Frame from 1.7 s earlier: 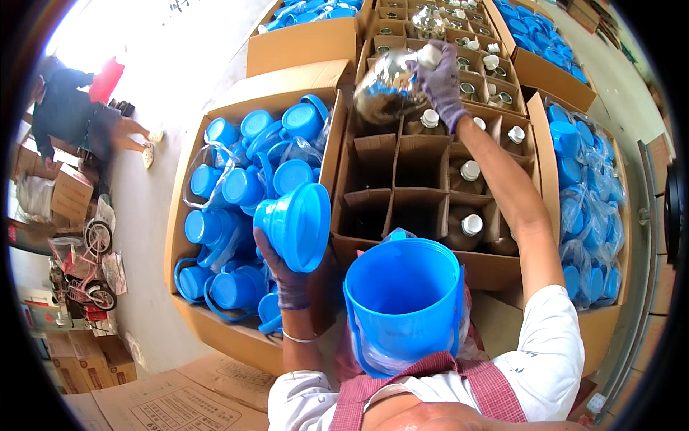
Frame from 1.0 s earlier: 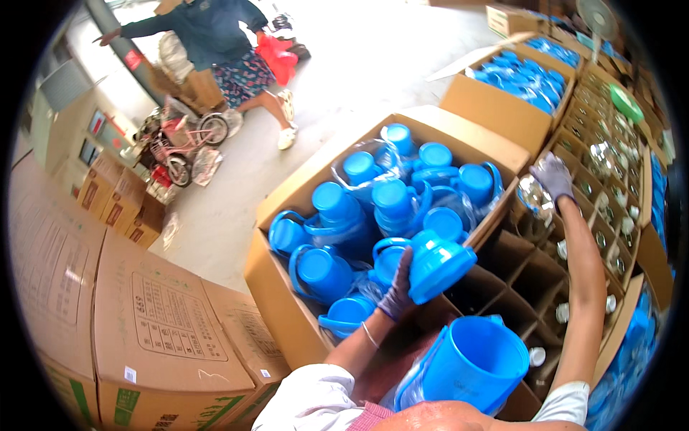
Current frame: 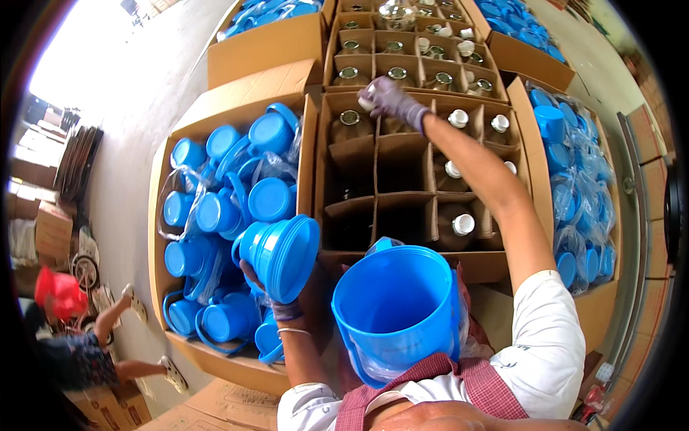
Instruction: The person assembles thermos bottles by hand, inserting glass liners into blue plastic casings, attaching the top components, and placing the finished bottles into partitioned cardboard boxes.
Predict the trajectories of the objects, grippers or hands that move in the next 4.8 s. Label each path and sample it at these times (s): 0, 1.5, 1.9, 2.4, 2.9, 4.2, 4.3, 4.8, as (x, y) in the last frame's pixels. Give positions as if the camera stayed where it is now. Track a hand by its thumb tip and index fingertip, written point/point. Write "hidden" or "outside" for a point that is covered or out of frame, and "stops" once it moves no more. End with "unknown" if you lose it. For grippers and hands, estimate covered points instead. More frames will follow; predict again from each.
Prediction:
white stopper: (367, 98) (397, 71) outside (421, 15) (409, 72) (369, 108) (367, 110) hidden
silvered glass liner: (398, 79) (398, 79) (408, 39) (438, 80) (417, 156) hidden hidden (426, 172)
blue thermos top section: (280, 256) (286, 213) (284, 211) (276, 214) (280, 175) (390, 144) (388, 147) (336, 14)
left hand: (236, 267)/(262, 234) (298, 226)/(257, 211) (282, 231)/(248, 213) (265, 239)/(231, 215) (225, 198)/(250, 147) (404, 153)/(337, 54) (403, 165)/(337, 63) outside
right hand: (356, 85)/(362, 89) (393, 82)/(396, 58) (414, 3)/outside outside (391, 114)/(406, 40) (438, 119)/(411, 114) (432, 123)/(406, 120) outside/(373, 20)

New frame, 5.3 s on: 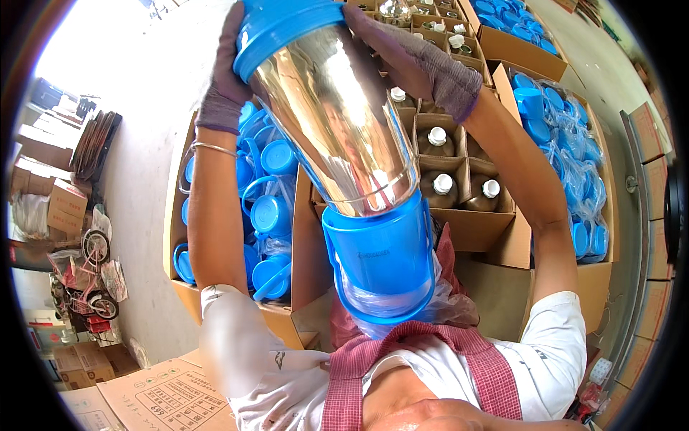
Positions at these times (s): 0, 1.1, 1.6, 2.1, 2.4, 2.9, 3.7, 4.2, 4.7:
white stopper: hidden (372, 161) (477, 164) (483, 180) (488, 192) (496, 218) hidden hidden (479, 227)
blue thermos top section: (289, 24) (382, 196) (463, 198) (509, 246) (496, 251) (466, 255) (464, 271) (457, 264) (457, 262)
blue thermos casing in plastic bag: (381, 259) (393, 273) (420, 259) (438, 263) (438, 268) (432, 274) (424, 277) (422, 277) (420, 284)
left hand: (215, 35)/(229, 10) (371, 186)/(357, 177) (385, 213)/(397, 214) (466, 333)/(461, 321) (460, 334)/(452, 320) (417, 334)/(419, 329) (396, 327)/(410, 315) (413, 341)/(423, 327) (382, 324)/(394, 289)
right hand: (349, 16)/(328, 41) (385, 172)/(364, 155) (475, 199)/(473, 161) (533, 231)/(520, 180) (517, 239)/(500, 184) (475, 245)/(458, 187) (481, 262)/(453, 200) (448, 249)/(438, 197) (471, 274)/(438, 201)

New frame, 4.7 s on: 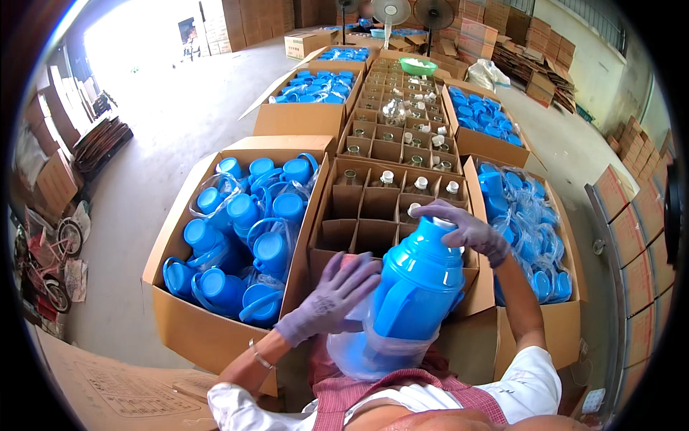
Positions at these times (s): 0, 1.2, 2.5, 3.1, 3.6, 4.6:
white stopper: (442, 222) hidden hidden hidden hidden (227, 233)
blue thermos top section: (431, 250) (331, 294) (318, 300) hidden hidden (235, 244)
blue thermos casing in plastic bag: (398, 315) (399, 274) (390, 284) (347, 229) (220, 248) (242, 253)
left hand: (371, 323)/(384, 278) (336, 266)/(340, 268) (334, 261)/(341, 266) (298, 270)/(301, 265) (238, 276)/(245, 265) (210, 261)/(223, 254)
right hand: (440, 250)/(416, 213) (461, 260)/(452, 252) (455, 266)/(442, 251) (410, 206)/(403, 183) (216, 285)/(196, 273) (281, 249)/(277, 239)

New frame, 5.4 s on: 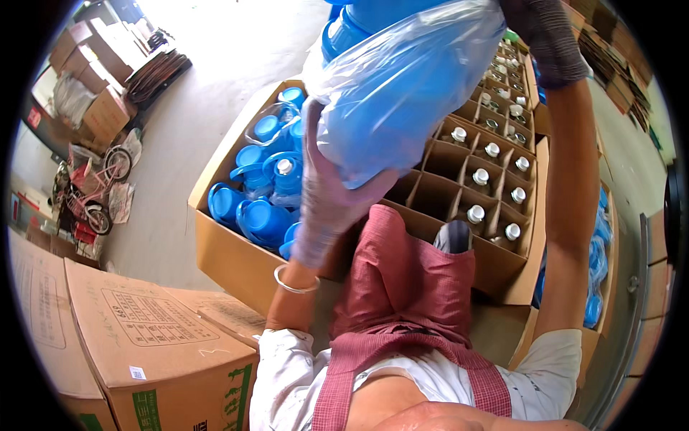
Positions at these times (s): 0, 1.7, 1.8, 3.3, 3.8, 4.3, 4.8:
blue cup lid: hidden (268, 164) (272, 163) (288, 162) stops
blue thermos top section: (361, 24) (431, 202) (432, 201) (432, 197) (432, 197) (426, 174) (393, 150)
blue thermos casing in plastic bag: (401, 92) (418, 271) (418, 270) (409, 263) stops
left hand: (358, 144)/(321, 107) (277, 171)/(256, 161) (279, 172)/(260, 160) (404, 164)/(406, 153) (405, 158)/(406, 146) (433, 157)/(431, 136) (387, 142)/(380, 144)
right hand: outside (466, 203)/(451, 189) (465, 202)/(450, 189) (447, 173)/(453, 157) (451, 172)/(453, 153) (438, 149)/(430, 133) (446, 145)/(450, 128)

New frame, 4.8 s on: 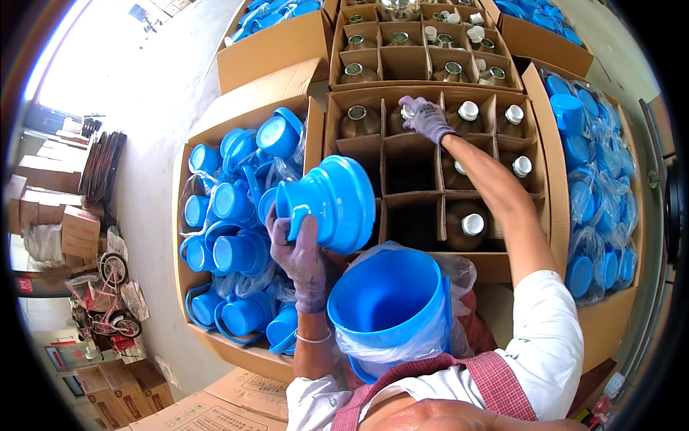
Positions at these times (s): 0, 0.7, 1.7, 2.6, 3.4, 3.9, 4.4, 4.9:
blue thermos top section: (328, 205) (279, 207) (361, 165) (137, 128) (394, 262) (401, 276) (502, 279) (503, 320)
blue thermos casing in plastic bag: (393, 310) (393, 310) (393, 310) (393, 310) (412, 332) (416, 335) (439, 326) (444, 338)
silvered glass liner with white stopper: (404, 119) (369, 159) (334, 149) (305, 247) hidden hidden hidden hidden
left hand: (309, 219)/(302, 221) (250, 229)/(243, 214) (365, 188)/(268, 101) (72, 76)/outside (340, 271)/(381, 234) (389, 287)/(372, 261) (413, 327)/(425, 313) (478, 420)/(488, 390)
right hand: (404, 125)/(401, 99) (375, 101)/(380, 24) (422, 113)/(378, 111) outside/(188, 19) (435, 296)/(427, 238) (406, 278)/(375, 243) (532, 302)/(528, 243) (529, 343)/(539, 270)

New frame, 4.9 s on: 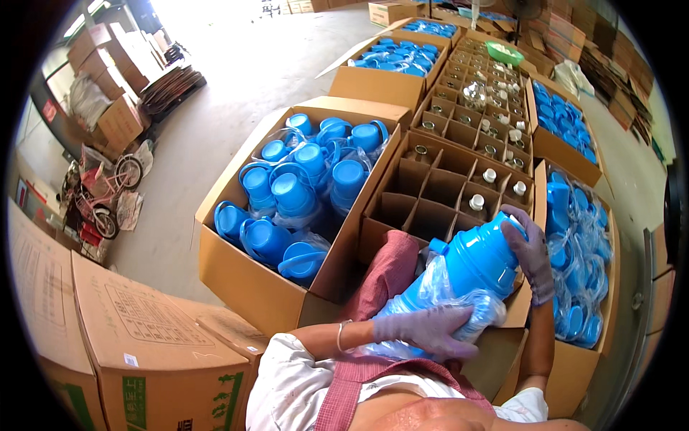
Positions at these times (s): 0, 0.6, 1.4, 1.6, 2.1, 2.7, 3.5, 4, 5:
blue thermos top section: (487, 253) (483, 250) (481, 254) (470, 250) (476, 242) (444, 229) (369, 258) (362, 260) hidden
blue thermos casing in plastic bag: (431, 307) (434, 303) (422, 309) (421, 311) (425, 306) (419, 314) (439, 271) (434, 276) (314, 218)
left hand: (464, 339)/(473, 312) (453, 312)/(459, 295) (425, 298)/(436, 293) (427, 315)/(431, 310) (402, 283)/(415, 257) (440, 305)/(468, 305) (380, 238)/(383, 233) (384, 239)/(388, 233) (287, 250)/(287, 245)
right hand: (504, 230)/(508, 210) (494, 226)/(492, 203) (489, 242)/(486, 211) (472, 235)/(470, 200) (472, 237)/(466, 203) (448, 223)/(449, 189) (493, 273)/(488, 257) (492, 282)/(489, 262) (282, 239)/(264, 221)

